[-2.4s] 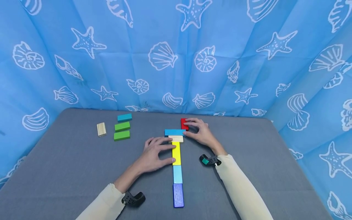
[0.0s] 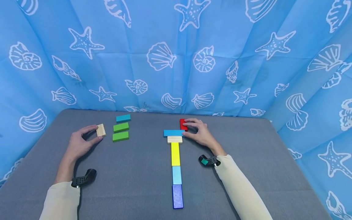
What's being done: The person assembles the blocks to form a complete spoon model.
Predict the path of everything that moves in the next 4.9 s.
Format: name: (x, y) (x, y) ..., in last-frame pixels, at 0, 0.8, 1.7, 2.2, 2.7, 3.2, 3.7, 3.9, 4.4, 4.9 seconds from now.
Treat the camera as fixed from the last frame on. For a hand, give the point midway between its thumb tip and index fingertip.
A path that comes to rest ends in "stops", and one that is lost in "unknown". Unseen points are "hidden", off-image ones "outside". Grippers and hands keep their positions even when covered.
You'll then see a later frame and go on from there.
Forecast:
small natural wood block: (101, 130) (101, 130) (107, 125) (131, 126) (142, 130) (151, 129) (161, 123) stops
left hand: (102, 131) (103, 132) (110, 128) (134, 128) (145, 132) (154, 130) (164, 124) (165, 124) stops

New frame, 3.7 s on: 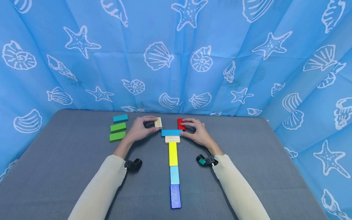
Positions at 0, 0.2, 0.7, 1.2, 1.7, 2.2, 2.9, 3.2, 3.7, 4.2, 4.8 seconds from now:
left hand: (161, 124) (163, 124) (164, 125) (164, 125) (160, 125) (145, 126) (118, 131) (117, 133) (117, 135) (117, 137) (119, 133)

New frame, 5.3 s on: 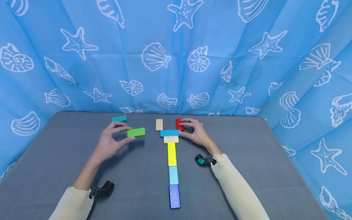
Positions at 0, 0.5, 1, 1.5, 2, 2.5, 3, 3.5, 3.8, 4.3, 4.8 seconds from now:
green block: (136, 133) (153, 133) (164, 126) (170, 125) stops
left hand: (136, 134) (153, 134) (164, 126) (170, 125) (171, 125) (171, 126) (170, 126) (165, 125) (155, 125) (133, 124) (118, 125)

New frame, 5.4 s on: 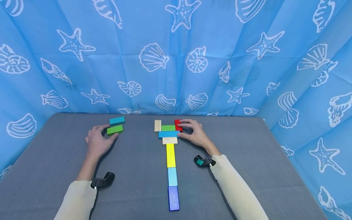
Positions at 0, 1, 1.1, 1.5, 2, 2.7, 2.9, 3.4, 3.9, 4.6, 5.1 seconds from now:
green block: (115, 130) (115, 130) (115, 129) (115, 129) (118, 126) (140, 123) (148, 122) (162, 120) (168, 121) stops
left hand: (115, 129) (115, 130) (115, 130) (114, 130) (117, 128) (140, 125) (148, 124) (162, 120) (168, 120) stops

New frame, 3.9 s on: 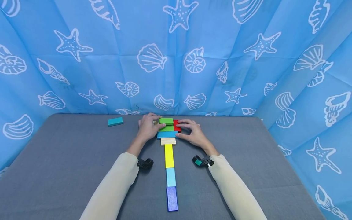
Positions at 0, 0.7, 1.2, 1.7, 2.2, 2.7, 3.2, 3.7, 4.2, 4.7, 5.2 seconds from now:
left hand: (167, 120) (168, 121) (167, 121) (164, 120) (146, 118) (124, 118) (117, 120) (116, 121) (115, 122) (116, 123) (120, 122)

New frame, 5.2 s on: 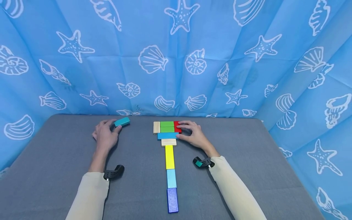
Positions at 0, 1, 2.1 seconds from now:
teal block: (122, 122) (162, 116) (167, 118)
left hand: (121, 123) (163, 114) (167, 117)

